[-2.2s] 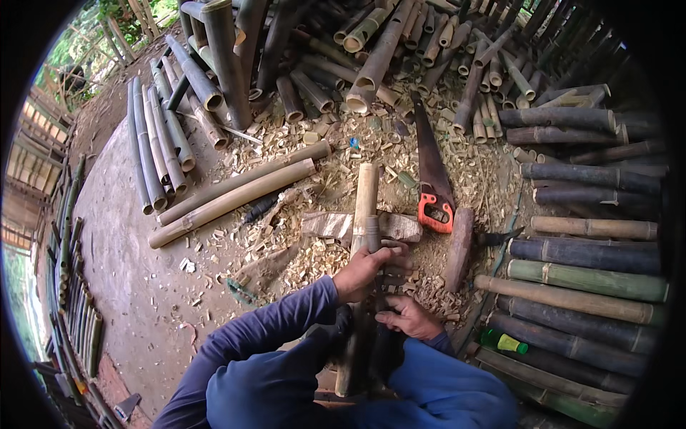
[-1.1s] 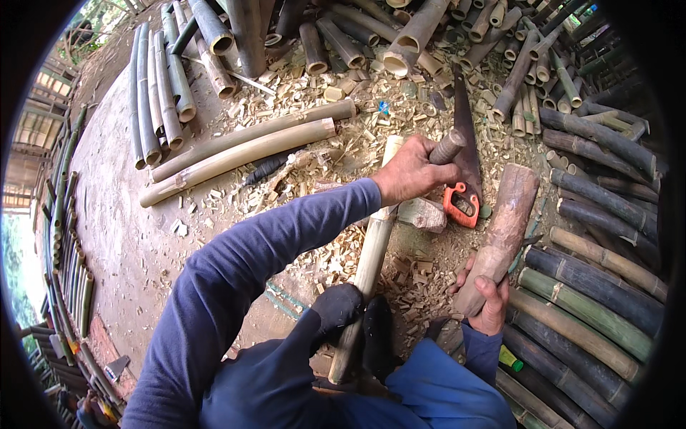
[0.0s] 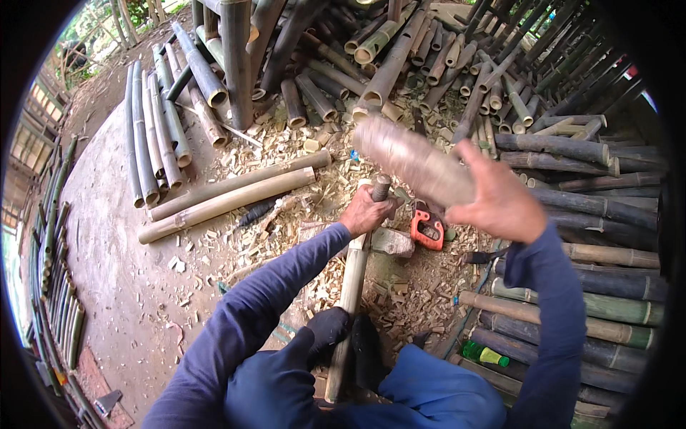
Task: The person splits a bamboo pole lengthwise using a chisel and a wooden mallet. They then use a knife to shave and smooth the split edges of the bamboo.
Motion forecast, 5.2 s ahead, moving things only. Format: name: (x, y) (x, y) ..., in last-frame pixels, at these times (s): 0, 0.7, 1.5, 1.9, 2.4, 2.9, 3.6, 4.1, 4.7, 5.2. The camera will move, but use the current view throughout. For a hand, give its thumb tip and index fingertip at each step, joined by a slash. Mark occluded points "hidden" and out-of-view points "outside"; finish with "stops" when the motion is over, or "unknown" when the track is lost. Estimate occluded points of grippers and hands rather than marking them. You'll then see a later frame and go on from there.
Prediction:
metal chisel with dark handle: (374, 209) (376, 202) (368, 131) (409, 219) (404, 218) (402, 220) (393, 215) (407, 203) (403, 175) (402, 179)
wooden club mallet: (427, 169) (572, 84) (531, 209) (516, 224) (509, 225) (506, 223) (579, 193) (551, 187) (491, 225) (498, 214)
left hand: (400, 205)/(396, 210) (401, 197)/(390, 208) (399, 105)/(393, 116) (434, 221)/(420, 228) (432, 221)/(420, 224) (423, 231)/(418, 231) (408, 225)/(423, 220) (411, 204)/(401, 202) (434, 169)/(427, 175) (433, 176)/(432, 182)
right hand: (448, 205)/(456, 154) (558, 96)/(557, 75) (517, 255)/(513, 230) (504, 264)/(499, 242) (501, 262)/(493, 242) (503, 258)/(497, 241) (568, 193)/(565, 184) (545, 208)/(535, 201) (483, 248)/(481, 240) (492, 238)/(490, 227)

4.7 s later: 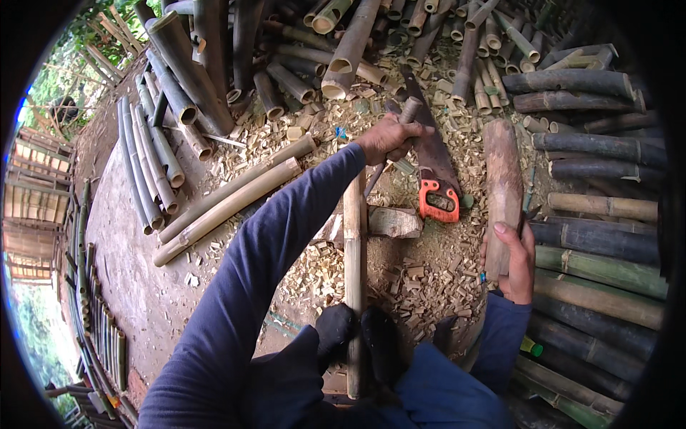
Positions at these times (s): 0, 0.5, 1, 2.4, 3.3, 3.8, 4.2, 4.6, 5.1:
metal chisel with dark handle: (392, 146) (392, 149) (395, 148) (277, 191) (281, 192) (292, 195) (266, 190) (258, 258) (253, 276)
wooden club mallet: (503, 196) (509, 183) (473, 120) (468, 207) stops
thin bamboo strip: hidden hidden hidden hidden hidden hidden (366, 231) (362, 227) (367, 255)
left hand: (429, 131)/(421, 140) (430, 140)/(432, 146) (427, 144)/(417, 150) (277, 150)/(290, 154) (305, 153)/(308, 166) (295, 165)/(297, 176) (295, 161)/(299, 178) (283, 256)/(267, 240) (376, 268)/(361, 274)
right hand: (501, 223)/(500, 211) (509, 211)/(507, 195) (479, 152)/(493, 124) (373, 136)/(371, 138) (360, 119)/(375, 134) (355, 178)/(370, 181) (362, 178)/(377, 183) (356, 175)/(363, 182) (370, 206)/(380, 210)

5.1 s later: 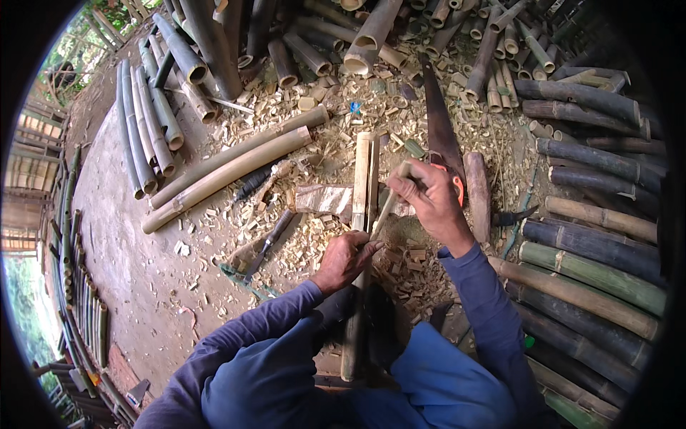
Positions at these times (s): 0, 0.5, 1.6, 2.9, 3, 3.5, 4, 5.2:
metal chisel with dark handle: (270, 243) (270, 243) (270, 243) (273, 203) (276, 203) (371, 211) (373, 217) (300, 235)
wooden club mallet: (478, 196) (478, 196) (478, 196) (478, 196) (478, 196) (482, 193) (477, 196) (447, 214)
pale bamboo pole with lengthwise split: (360, 255) (360, 225) (358, 221) (366, 189) (361, 198) stops
thin bamboo strip: (377, 231) (370, 186) (405, 219) hidden hidden hidden hidden hidden
left hand: (383, 245)/(365, 251) (377, 190)/(362, 200) (412, 212)/(401, 227) (279, 188)/(277, 181) (286, 184)/(284, 173) (415, 214)/(424, 209) (417, 214)/(416, 202) (294, 194)/(314, 211)
right hand: (391, 179)/(398, 185) (394, 147)/(383, 154) (419, 136)/(414, 165) (366, 226)/(386, 219) (394, 209)/(406, 204) (477, 196)/(497, 183) (498, 207)/(472, 202) (456, 238)/(450, 214)

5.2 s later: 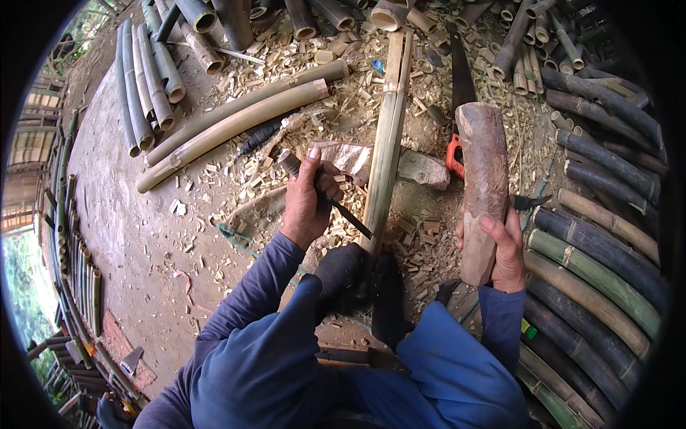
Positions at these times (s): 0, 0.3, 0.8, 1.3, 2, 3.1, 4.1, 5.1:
metal chisel with dark handle: (324, 195) (347, 194) (392, 199) (339, 197) (313, 215) (375, 223) (411, 263) (429, 224)
wooden club mallet: (485, 191) (504, 175) (503, 99) (458, 152) (486, 161) (527, 110) (503, 154) (538, 187)
left hand: (311, 150)/(331, 170) (365, 166)/(367, 182) (421, 196)/(414, 197) (343, 165)/(339, 181) (309, 179)/(320, 197) (402, 206)/(397, 220) (430, 284)/(427, 272) (448, 236)/(438, 242)
right hand: (489, 218)/(479, 191) (512, 218)/(521, 162) (505, 182)/(518, 57) (458, 209)/(464, 112) (484, 226)/(509, 132) (471, 198)/(483, 77) (497, 215)/(525, 127) (534, 229)/(562, 173)

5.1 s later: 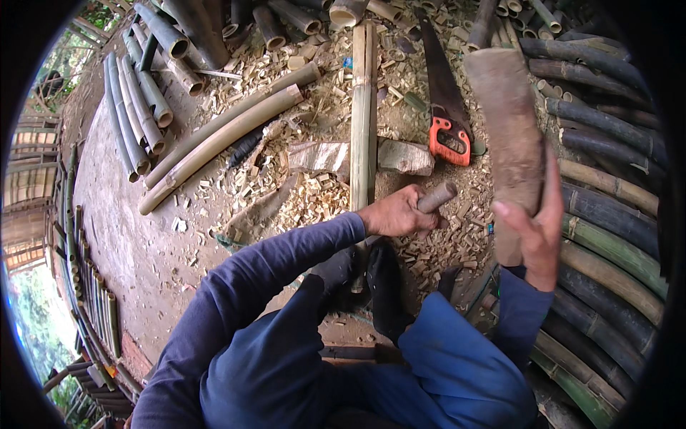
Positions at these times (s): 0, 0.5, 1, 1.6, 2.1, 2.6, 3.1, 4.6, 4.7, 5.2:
metal chisel with dark handle: (416, 211) (409, 211) (395, 202) (427, 228) (409, 225) (403, 224) (398, 217) (400, 205) (399, 203) (268, 166)
wooden club mallet: (511, 152) (457, 169) (455, 159) (536, 154) (579, 154) (511, 169) (446, 188) (441, 207) stops
thin bamboo strip: hidden hidden hidden hidden hidden hidden hidden (365, 249) (363, 250) (363, 190)
left hand: (437, 221)/(429, 229) (422, 225)/(409, 235) (416, 210)/(417, 215) (449, 251)/(444, 255) (434, 233)/(426, 241) (434, 234)/(413, 245) (427, 226)/(413, 238) (418, 202)/(408, 196) (417, 199)/(408, 193) (284, 165)/(280, 173)
right hand: (516, 200)/(543, 135) (475, 223)/(493, 139) (476, 204)/(493, 116) (529, 202)/(560, 137) (563, 197)/(586, 147) (497, 223)/(526, 148) (479, 235)/(488, 151) (355, 280)/(372, 278) (355, 282)/(370, 279) (355, 279)/(354, 281)

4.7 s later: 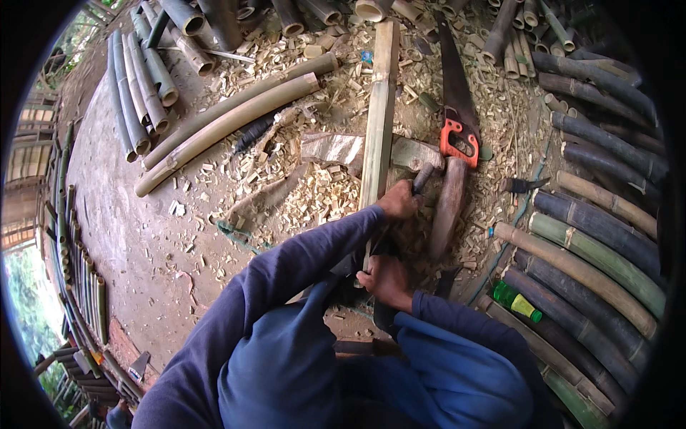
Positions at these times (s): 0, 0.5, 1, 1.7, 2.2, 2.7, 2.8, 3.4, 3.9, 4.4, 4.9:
metal chisel with dark handle: (407, 201) (282, 153) (277, 211) (274, 223) (267, 222) (267, 222) (267, 222) (267, 222) (267, 222) (267, 222) (284, 197)
pale bamboo pole with lengthwise split: (376, 151) (376, 151) (376, 151) (376, 151) (376, 151) (376, 151) (376, 151) (376, 151) (376, 151) (373, 165) (369, 203)
thin bamboo strip: (370, 245) (375, 185) (381, 186) (382, 169) (382, 169) (384, 178) (386, 177) (379, 64) (157, 76) (87, 98) hidden
left hand: (424, 197)/(415, 191) (297, 153)/(291, 161) (289, 207)/(283, 211) (285, 215)/(281, 215) (328, 217)/(317, 206) (390, 230)/(396, 247) (396, 229)/(401, 244) (447, 248)/(451, 254) (155, 83)/(175, 76) (387, 197)/(367, 188) (304, 198)/(289, 191)
right hand: (357, 276)/(372, 274) (359, 273)/(358, 275) (377, 244)/(377, 263) (398, 237)/(405, 257) (389, 252)/(386, 270) (386, 249)/(388, 265) (390, 247)/(392, 263) (438, 271)/(435, 291) (450, 226)/(444, 218) (440, 213)/(457, 205) (432, 224)/(465, 207)

